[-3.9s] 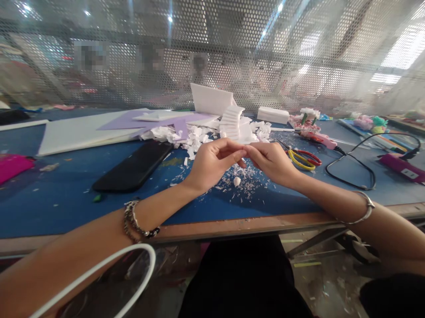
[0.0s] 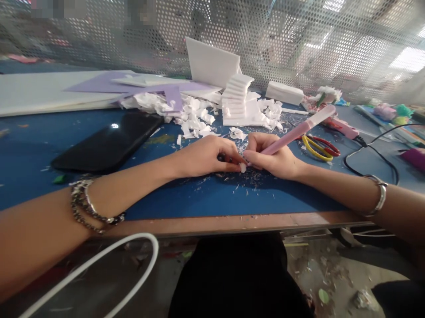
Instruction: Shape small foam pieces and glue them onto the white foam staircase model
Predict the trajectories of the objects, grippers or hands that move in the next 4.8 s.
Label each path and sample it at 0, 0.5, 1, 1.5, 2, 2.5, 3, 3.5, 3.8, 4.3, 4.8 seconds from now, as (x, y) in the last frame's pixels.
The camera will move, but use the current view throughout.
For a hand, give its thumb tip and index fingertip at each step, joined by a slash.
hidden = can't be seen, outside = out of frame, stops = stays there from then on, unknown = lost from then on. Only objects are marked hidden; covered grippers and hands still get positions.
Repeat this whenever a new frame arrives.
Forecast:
pink pen-style craft knife: (292, 136) (284, 132) (283, 131) (281, 129) (278, 117) (281, 114) (300, 113) (293, 139) (284, 133) (287, 133) (289, 133)
left hand: (243, 170)/(244, 169) (242, 170)/(236, 170) (237, 163)/(235, 157) (236, 155)/(234, 153) (269, 167)/(286, 148) (276, 148)/(267, 153) (229, 131)/(219, 138) (239, 172)/(238, 165) stops
right hand: (241, 155)/(258, 159) (240, 154)/(255, 157) (240, 153)/(254, 155) (241, 152)/(254, 154) (245, 149)/(252, 154) (250, 149)/(253, 152) (256, 134)/(271, 140) (242, 153)/(255, 154) (242, 157)/(257, 159) stops

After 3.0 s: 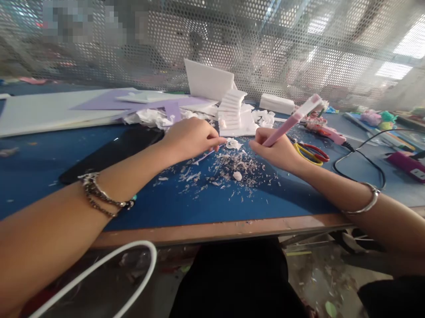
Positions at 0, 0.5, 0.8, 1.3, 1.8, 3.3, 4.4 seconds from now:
pink pen-style craft knife: (287, 125) (281, 149) (273, 144) (276, 143) (278, 143) (281, 146) (282, 144)
left hand: (224, 142)/(216, 149) (235, 181)/(234, 174) (236, 180)/(236, 177) stops
right hand: (249, 144)/(263, 150) (236, 163)/(248, 163) (236, 166)/(250, 167) (238, 164)/(251, 166) (238, 165)/(250, 166) (239, 168)/(252, 169) (240, 167)/(251, 170)

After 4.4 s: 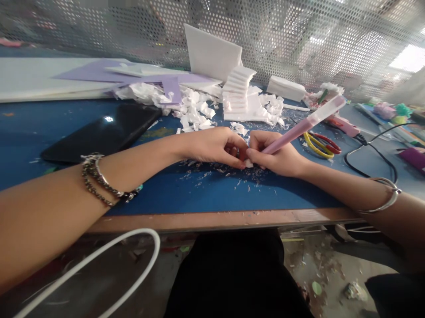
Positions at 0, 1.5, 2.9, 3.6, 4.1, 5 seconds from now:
small white foam piece: (249, 163) (249, 166) (251, 167) (251, 168) (252, 167) (263, 144)
pink pen-style craft knife: (299, 130) (301, 135) (300, 132) (295, 128) (299, 130) (328, 124)
left hand: (245, 168)/(243, 166) (245, 168)/(241, 166) (250, 171)/(240, 165) (252, 172)/(241, 164) (252, 170)/(243, 163) (263, 146)/(266, 147)
right hand: (248, 154)/(260, 157) (246, 157)/(261, 160) (247, 155)/(262, 158) (246, 157)/(262, 160) (247, 152)/(262, 155) (266, 121)/(275, 133)

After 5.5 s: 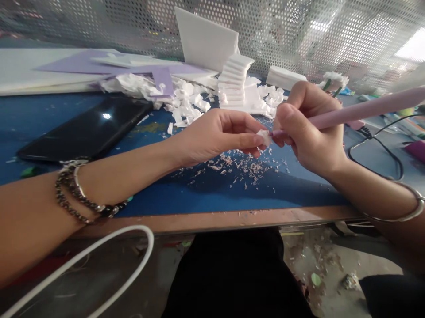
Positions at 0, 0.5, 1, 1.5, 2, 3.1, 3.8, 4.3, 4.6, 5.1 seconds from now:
small white foam piece: (264, 139) (264, 137) (266, 135) (261, 155) hidden (245, 144) stops
pink pen-style craft knife: (352, 113) (357, 117) (362, 113) (382, 97) (324, 140) (315, 129) (279, 61) outside outside (278, 52)
left hand: (265, 142)/(267, 141) (263, 139)/(263, 144) (262, 136)/(265, 140) (261, 156)/(259, 154) (241, 145)/(239, 149) (244, 145)/(241, 139) (284, 94)/(282, 114) (293, 19)/(292, 43) (292, 20)/(289, 47) (277, 50)/(271, 57)
right hand: (280, 110)/(294, 128) (276, 116)/(293, 130) (279, 109)/(298, 127) (291, 90)/(299, 116) (235, 148)/(244, 156) (251, 122)/(257, 127) (283, 75)/(271, 28) outside outside (291, 54)/(284, 65)

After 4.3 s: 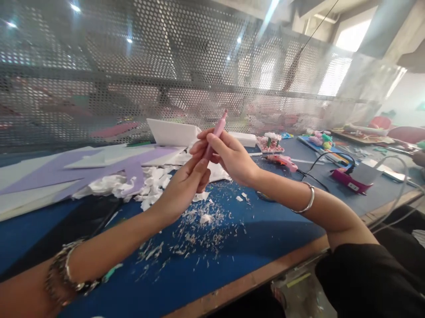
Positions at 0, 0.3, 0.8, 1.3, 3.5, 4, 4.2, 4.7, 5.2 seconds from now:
pink pen-style craft knife: (214, 140) (226, 112) (209, 162) (211, 165) hidden hidden (215, 183) (227, 167) (252, 151)
orange pen-style craft knife: hidden hidden hidden hidden hidden hidden hidden (245, 145) (269, 132)
left hand: (209, 159)/(218, 158) (210, 157)/(218, 157) (207, 168)/(210, 161) (214, 167)/(215, 161) unknown
right hand: (203, 135)/(196, 140) (218, 110)/(208, 113) (220, 161)/(221, 160) (228, 159)/(229, 159) unknown

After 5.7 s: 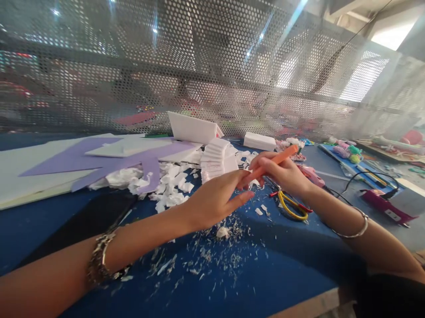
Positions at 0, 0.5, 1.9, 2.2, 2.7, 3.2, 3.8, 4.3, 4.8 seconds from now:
pink pen-style craft knife: (271, 158) (268, 161) (268, 161) (268, 161) (268, 161) (268, 161) (268, 161) (227, 176) (225, 174)
orange pen-style craft knife: (274, 163) (327, 166) (244, 225) (235, 220) (237, 220) (233, 222) (224, 203) (220, 212) (220, 212)
left hand: (251, 190)/(253, 180) (235, 201)/(221, 212) (233, 238)/(226, 245) (228, 229)/(220, 240) (226, 227)/(216, 233) (224, 227)/(219, 228) (211, 207)/(222, 198) (217, 195)/(218, 171) (200, 199)/(193, 204)
right hand: (259, 157)/(253, 168) (312, 146)/(299, 155) (256, 197)/(258, 209) (248, 198)/(246, 201) (246, 206)/(246, 208) (245, 206)/(243, 207) (277, 160)/(267, 156) (242, 173)/(240, 172) (211, 193)/(214, 162)

